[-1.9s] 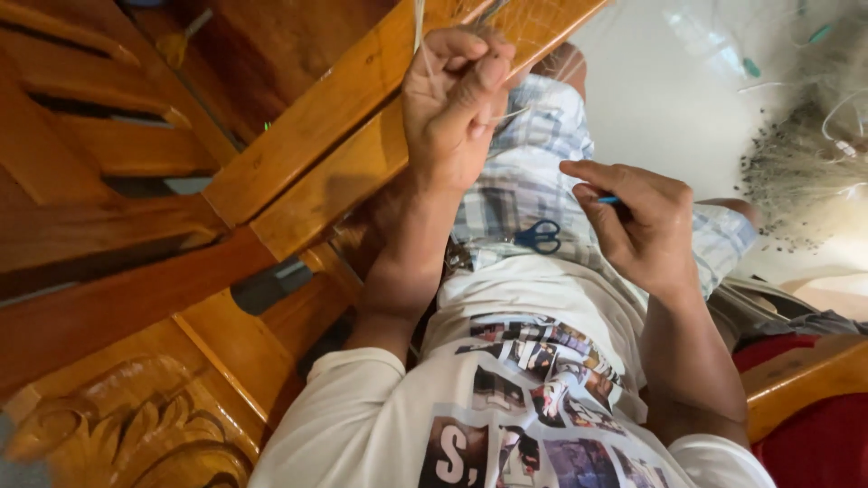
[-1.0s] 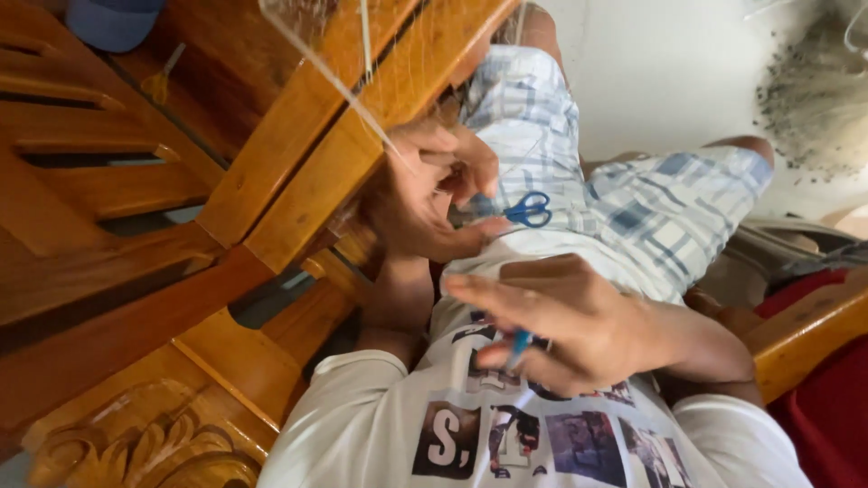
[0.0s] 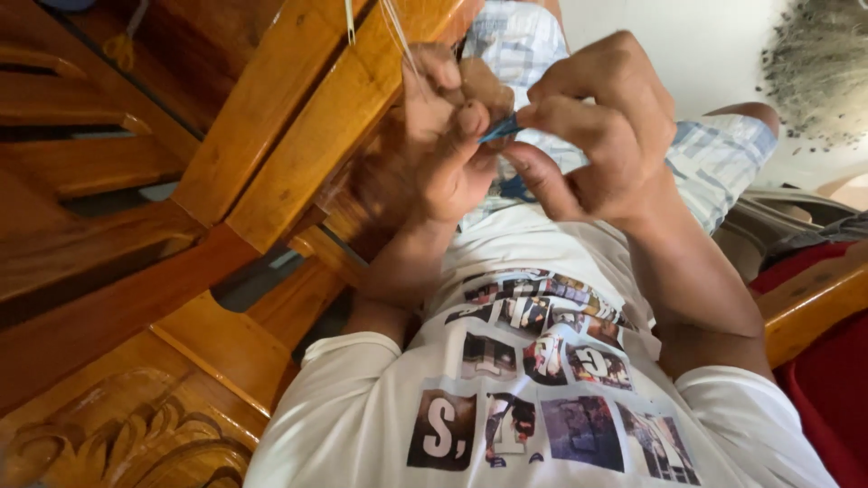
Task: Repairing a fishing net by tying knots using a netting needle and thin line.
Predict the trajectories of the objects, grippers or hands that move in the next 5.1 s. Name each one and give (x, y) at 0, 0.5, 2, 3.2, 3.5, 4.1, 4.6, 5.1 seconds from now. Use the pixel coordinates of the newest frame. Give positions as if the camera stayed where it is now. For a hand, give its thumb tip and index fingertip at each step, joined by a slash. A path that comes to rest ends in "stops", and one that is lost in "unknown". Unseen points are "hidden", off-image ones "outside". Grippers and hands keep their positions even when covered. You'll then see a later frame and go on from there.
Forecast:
blue netting needle: (507, 126) hidden (602, 101) (616, 44) (606, 55) (581, 106) (554, 86) (515, 150)
clear fishing net with white edge cord: (431, 41) outside (456, 7) outside (456, 6) (451, 14) (472, 10) outside
left hand: (480, 117)/(455, 79) (486, 70)/(462, 22) (467, 86)/(470, 85) (505, 85)/(466, 45) (513, 109)/(477, 70) (520, 127)/(490, 89) (530, 112)/(501, 75) (532, 120)/(510, 89)
right hand: (498, 137)/(530, 114) (506, 307)/(500, 327) (544, 106)/(545, 93) (562, 48)/(569, 36) (560, 54)/(563, 47) (580, 82)/(609, 99) (560, 74)/(563, 72) (450, 180)/(463, 192)

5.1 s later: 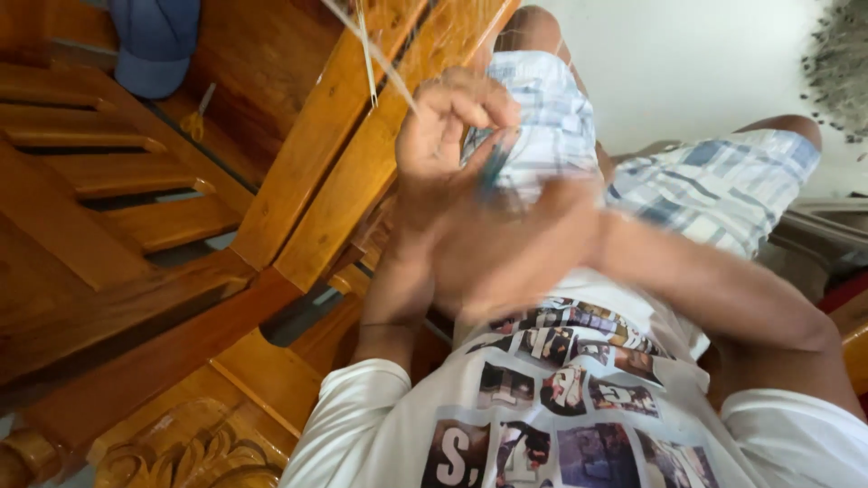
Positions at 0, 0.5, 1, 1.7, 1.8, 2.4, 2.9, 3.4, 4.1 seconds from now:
blue netting needle: (491, 176) hidden hidden (505, 80) (488, 66) (464, 323) (508, 247) (483, 257) (445, 259)
clear fishing net with white edge cord: (441, 41) (412, 33) (403, 35) (404, 37) (403, 29) outside (418, 35) (404, 49) (417, 7)
left hand: (511, 146)/(480, 122) (516, 198)/(461, 130) (459, 146)/(446, 129) (455, 117)/(448, 106) (455, 109)/(448, 101) (451, 115)/(445, 84) (512, 160)/(462, 135) (515, 168)/(447, 146) (511, 132)/(456, 103)
right hand: (433, 210)/(445, 220) (392, 362)/(377, 364) (432, 322)/(403, 328) (523, 55)/(529, 63) (517, 49)/(505, 47) (444, 304)/(448, 332) (524, 215)/(504, 209) (490, 234)/(489, 229) (458, 231)/(450, 225)

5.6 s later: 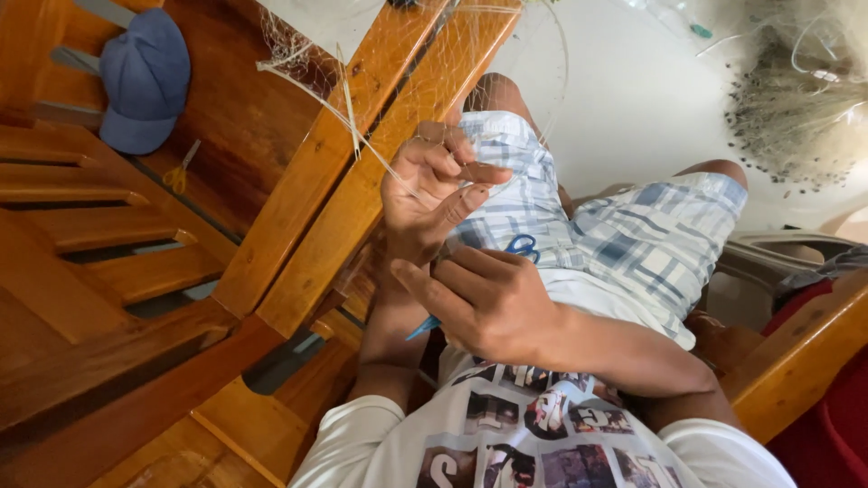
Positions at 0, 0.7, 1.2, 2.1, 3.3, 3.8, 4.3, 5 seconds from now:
blue netting needle: (426, 327) (449, 326) (459, 311) (483, 330) (521, 304) (463, 332) (452, 336) (511, 358)
clear fishing net with white edge cord: (420, 75) (457, 74) (461, 73) (440, 91) (433, 80) (432, 77) (428, 78) (431, 88)
left hand: (483, 188)/(452, 172) (479, 183)/(467, 161) (475, 154)/(484, 141) (445, 188)/(457, 186) (459, 184)/(441, 161) (478, 187)/(445, 162) (481, 182)/(447, 172) (476, 201)/(443, 185)
right hand: (445, 286)/(398, 264) (458, 293)/(420, 261) (457, 269)/(438, 247) (486, 293)/(451, 281) (545, 272)/(492, 257) (463, 290)/(426, 257) (456, 292)/(401, 268) (471, 331)/(431, 296)

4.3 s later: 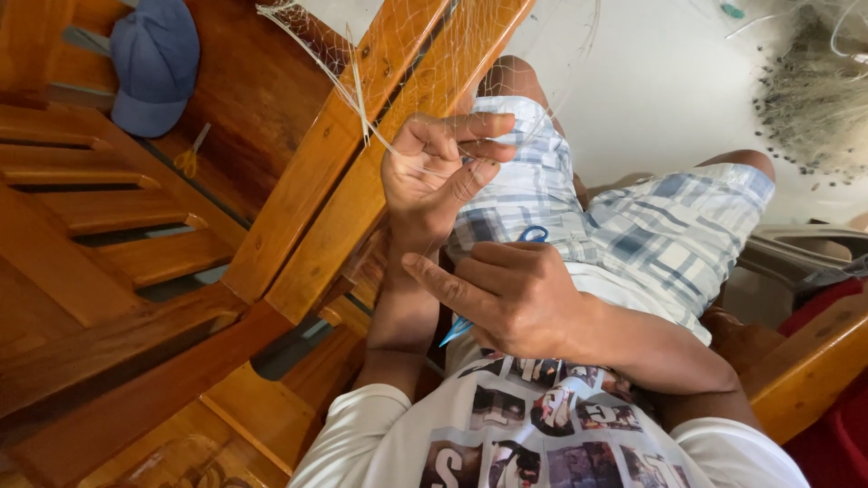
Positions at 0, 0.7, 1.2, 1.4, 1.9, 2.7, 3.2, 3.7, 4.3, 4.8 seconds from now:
blue netting needle: (458, 328) (520, 351) (492, 313) (481, 297) (567, 131) (717, 120) hidden hidden (567, 263) (662, 173)
small blue-handled scissors: (529, 237) (529, 237) (529, 237) (529, 237) (529, 237) (529, 237) (529, 237) hidden hidden (609, 161)
clear fishing net with white edge cord: (434, 57) (437, 67) (439, 47) (427, 42) (435, 47) (559, 44) (541, 53) (581, 25) (511, 59) (499, 61)
left hand: (491, 167)/(455, 157) (485, 188)/(451, 170) (475, 166)/(439, 153) (470, 148)/(438, 125) (462, 146)/(445, 110) (563, 138)/(582, 146) (549, 117)/(558, 128) (623, 122)/(598, 60) (545, 120)/(554, 120) (545, 126)/(556, 109)
right hand: (463, 283)/(406, 258) (479, 322)/(437, 287) (487, 316)/(455, 296) (459, 274)/(441, 258) (543, 127)/(525, 122) (726, 131)/(701, 87) (535, 259)/(533, 255) (522, 241)/(526, 248) (548, 276)/(529, 251) (573, 163)/(582, 158)

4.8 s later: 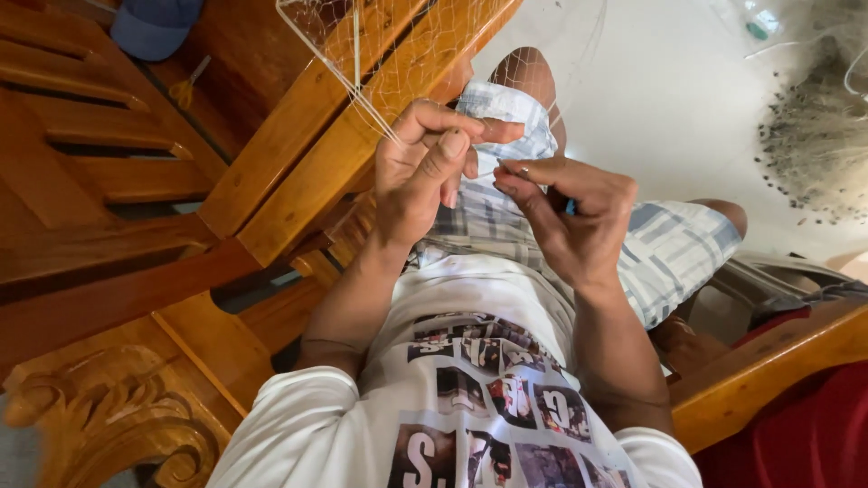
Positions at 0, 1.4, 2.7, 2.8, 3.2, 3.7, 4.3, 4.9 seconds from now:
blue netting needle: (570, 207) (534, 204) (518, 201) (514, 242) (473, 259) (436, 273) (566, 164) (625, 161)
small blue-handled scissors: (532, 184) (507, 187) hidden hidden hidden (483, 247) stops
clear fishing net with white edge cord: (427, 57) (419, 59) (392, 29) (394, 16) (423, 24) (429, 50) (422, 67) (492, 37)
left hand: (463, 135)/(480, 121) (428, 125)/(444, 117) (437, 109)/(449, 104) (424, 95)/(441, 87) (434, 93)/(446, 88) (416, 90)/(427, 89) (433, 133)/(435, 104) (423, 130)/(467, 75)
right hand: (491, 179)/(501, 176) (487, 173)/(504, 164) (498, 154)/(504, 151) (482, 204)/(491, 210) (449, 253)/(439, 253) (406, 282)/(403, 261) (515, 153)/(515, 141) (578, 139)/(577, 128)

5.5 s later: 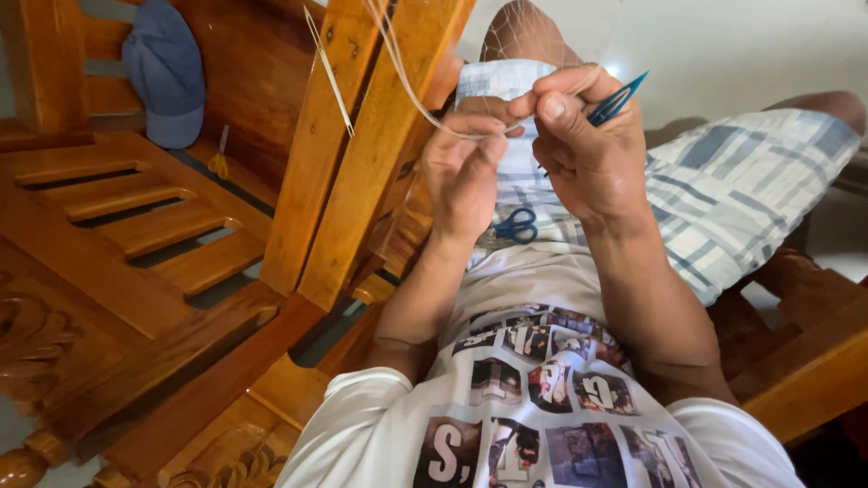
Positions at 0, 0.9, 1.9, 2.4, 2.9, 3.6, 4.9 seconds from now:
blue netting needle: (606, 108) hidden (391, 308) (392, 402) hidden hidden (547, 156)
small blue-handled scissors: (505, 229) (505, 229) (505, 229) (505, 229) (505, 229) (505, 229) (488, 165)
clear fishing net with white edge cord: (468, 47) (421, 42) (425, 39) (424, 48) (418, 59) (449, 62) (402, 67)
left hand: (500, 150)/(499, 130) (465, 175)/(446, 146) (478, 194)/(476, 172) (490, 173)/(463, 157) (445, 159)/(434, 141) (447, 148)/(426, 121) (427, 142)/(400, 110)
right hand: (553, 103)/(548, 91) (795, 196)/(792, 244) (410, 268)/(402, 259) (387, 404)/(369, 400) (523, 213)/(508, 200) (472, 223)/(476, 227) (470, 172)/(473, 162)

